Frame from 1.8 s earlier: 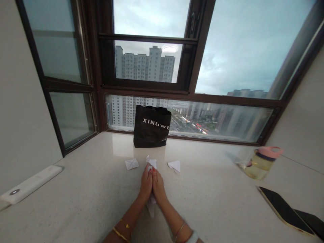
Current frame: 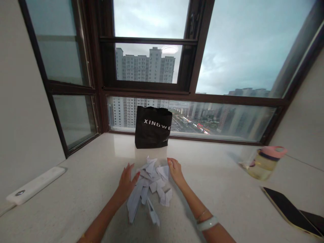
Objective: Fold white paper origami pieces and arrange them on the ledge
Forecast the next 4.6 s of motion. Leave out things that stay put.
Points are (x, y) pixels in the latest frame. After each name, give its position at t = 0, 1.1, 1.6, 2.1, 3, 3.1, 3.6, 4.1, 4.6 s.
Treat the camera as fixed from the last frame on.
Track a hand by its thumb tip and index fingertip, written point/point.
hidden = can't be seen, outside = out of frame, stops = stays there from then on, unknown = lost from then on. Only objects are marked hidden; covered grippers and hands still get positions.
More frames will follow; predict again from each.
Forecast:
long white paper airplane: (134, 201) hidden hidden hidden (123, 180) stops
heap of white origami pieces: (151, 184) (150, 178) (143, 177) (140, 173) (135, 173) stops
left hand: (139, 176)/(136, 167) (150, 192)/(144, 171) (145, 192)/(144, 177) (138, 184)/(133, 167) (162, 190)/(164, 179) stops

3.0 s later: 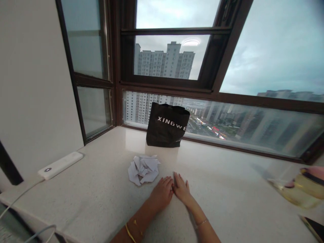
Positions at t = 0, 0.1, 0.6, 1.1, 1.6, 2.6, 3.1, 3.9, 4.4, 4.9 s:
angular folded white paper: hidden hidden hidden hidden hidden hidden hidden hidden (160, 167) (152, 162)
heap of white origami pieces: (145, 169) (145, 169) (145, 169) (145, 169) (145, 169) (145, 169) (147, 169) (168, 181) (165, 185) (165, 185)
left hand: (172, 193)/(174, 182) (172, 193)/(174, 183) (172, 193)/(174, 183) (171, 194)/(174, 183) (172, 193)/(174, 183) (171, 194)/(174, 183) (146, 163)/(142, 155) (165, 177)/(161, 166) (154, 162)/(152, 162) (148, 161)/(147, 161)

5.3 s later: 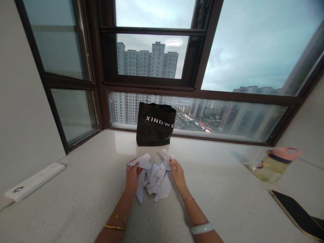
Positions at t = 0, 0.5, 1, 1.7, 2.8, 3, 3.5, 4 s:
angular folded white paper: (142, 162) (156, 165) (160, 167) (154, 166) (137, 158) (141, 159) (136, 158) (150, 163)
notched folded white paper: (167, 159) (167, 162) (163, 165) (154, 164) (137, 157) (141, 158) (137, 157) hidden
white paper triangle: hidden hidden hidden hidden (152, 169) (154, 166) (152, 162) (152, 167)
left hand: (139, 164)/(135, 161) (150, 168)/(148, 164) (153, 167)/(153, 163) (158, 170)/(160, 173) (135, 157)/(145, 161) (140, 159)/(148, 167) (144, 160)/(142, 171) (143, 161)/(159, 174)
right hand: (170, 162)/(166, 165) (166, 167)/(166, 168) (160, 171)/(162, 172) (159, 166)/(159, 166) (156, 170)/(153, 169) (158, 161)/(155, 161) (155, 161)/(158, 158) (155, 162)/(156, 161)

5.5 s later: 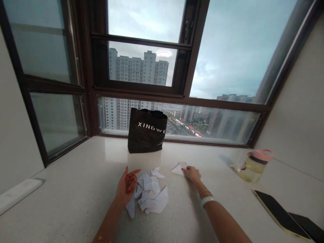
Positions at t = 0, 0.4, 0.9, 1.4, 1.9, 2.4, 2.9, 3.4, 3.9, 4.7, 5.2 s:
small winged white origami piece: (157, 173) (157, 173) (158, 168) (136, 167) (127, 166) (127, 166) (129, 166) (132, 167) (133, 169) (152, 178) (152, 180)
small folded white paper: hidden hidden hidden hidden hidden (145, 197) (144, 195) (143, 201) (146, 198) (155, 185) (154, 185)
left hand: (129, 168)/(139, 171) (126, 168)/(136, 169) (128, 169)/(133, 169) (134, 170)/(135, 174) (126, 167)/(126, 167) (126, 167)/(126, 167) (129, 167)/(129, 167) (132, 169)/(132, 167) (132, 169)/(133, 169) (150, 180)/(150, 177) (151, 181)/(151, 176)

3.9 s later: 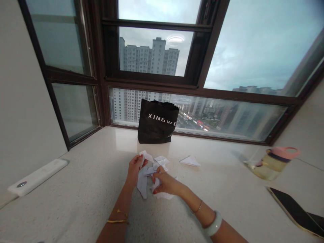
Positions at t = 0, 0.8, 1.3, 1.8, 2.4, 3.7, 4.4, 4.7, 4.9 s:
small winged white origami piece: (146, 156) (164, 165) (164, 167) (163, 167) (162, 169) (142, 157) (156, 163) (160, 168) (161, 169)
small folded white paper: (156, 183) (165, 172) (165, 172) (163, 171) (162, 173) (143, 157) (154, 163) (158, 168) (159, 169)
small folded white paper: hidden hidden hidden hidden hidden (157, 177) (168, 167) (165, 166) (163, 169)
left hand: (144, 156)/(144, 157) (161, 167)/(160, 164) (162, 168)/(161, 164) (161, 166)/(160, 166) (158, 163)/(160, 171) (136, 153)/(141, 163) (151, 158)/(153, 168) (157, 163)/(159, 172) (159, 164)/(161, 173)
right hand: (154, 196)/(152, 184) (166, 168)/(162, 175) (166, 169)/(160, 172) (165, 170)/(162, 169) (163, 171)/(162, 171) (159, 180)/(159, 170) (174, 165)/(169, 165) (166, 170)/(165, 163) (163, 172)/(165, 164)

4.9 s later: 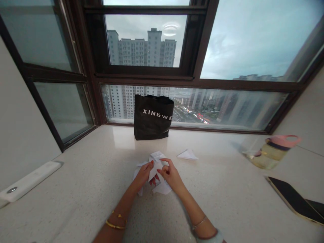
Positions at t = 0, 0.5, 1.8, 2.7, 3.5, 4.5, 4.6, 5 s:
small winged white origami piece: (154, 167) (154, 166) (157, 168) (156, 168) (147, 160) (139, 155) stops
small folded white paper: (154, 167) (154, 166) (157, 168) (156, 168) (147, 160) (139, 155) stops
small folded white paper: (158, 166) (162, 163) (159, 173) (157, 169) (148, 161) (140, 155) stops
broad pointed white origami piece: (163, 188) (163, 188) (163, 188) (163, 188) (163, 188) (165, 161) (170, 158) (173, 158)
left hand: (154, 162)/(157, 170) (153, 161)/(156, 172) (154, 164)/(155, 172) (155, 163)/(159, 167) (143, 156)/(149, 157) (132, 152)/(139, 151) stops
right hand: (158, 169)/(161, 161) (168, 162)/(168, 159) (160, 168)/(155, 167) (160, 171)/(158, 172) (166, 163)/(165, 164) (175, 163)/(176, 165) (178, 161)/(178, 162) (179, 161)/(178, 159)

